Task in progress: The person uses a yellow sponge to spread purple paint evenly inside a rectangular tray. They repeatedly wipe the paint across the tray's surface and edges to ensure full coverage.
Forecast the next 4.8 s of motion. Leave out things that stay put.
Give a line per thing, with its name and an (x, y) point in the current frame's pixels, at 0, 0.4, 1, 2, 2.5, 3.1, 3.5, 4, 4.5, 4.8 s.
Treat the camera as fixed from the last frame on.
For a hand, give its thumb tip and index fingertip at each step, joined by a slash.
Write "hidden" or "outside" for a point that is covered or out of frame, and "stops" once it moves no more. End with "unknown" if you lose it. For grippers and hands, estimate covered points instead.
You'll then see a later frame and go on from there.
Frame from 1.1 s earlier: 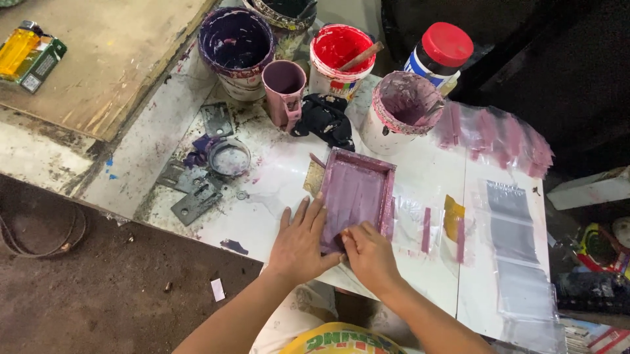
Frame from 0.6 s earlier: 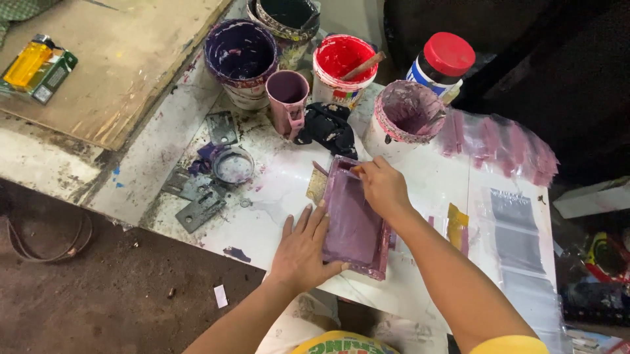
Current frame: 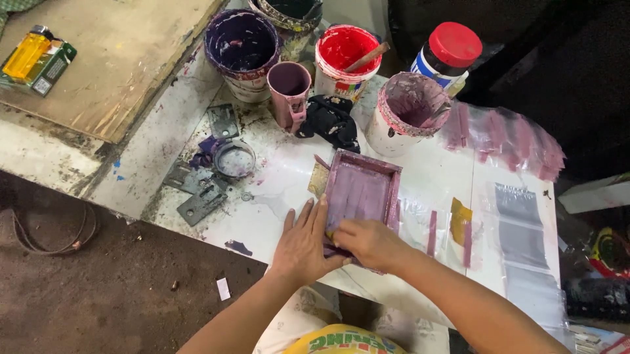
small paint-covered yellow sponge: (332, 239) (355, 252) (372, 174) (364, 176) (368, 173) (358, 165) (344, 163) (335, 222) (333, 245) (347, 247)
right hand: (336, 242)/(342, 245) (357, 252)/(363, 255) (378, 174)/(381, 173) (364, 180)/(367, 179) (373, 175)/(374, 174) (359, 167)/(362, 167) (342, 167)/(345, 169) (336, 227)/(342, 228) (337, 248)/(346, 251) (348, 247)/(353, 250)

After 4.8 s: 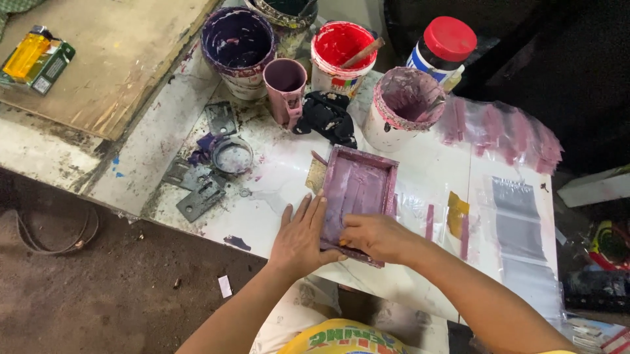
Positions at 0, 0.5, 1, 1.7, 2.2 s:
small paint-covered yellow sponge: (344, 241) (372, 171) (360, 236) (364, 167) (351, 231)
right hand: (344, 240)/(349, 244) (374, 171)/(377, 174) (359, 239)/(360, 239) (368, 170)/(369, 166) (354, 235)/(351, 234)

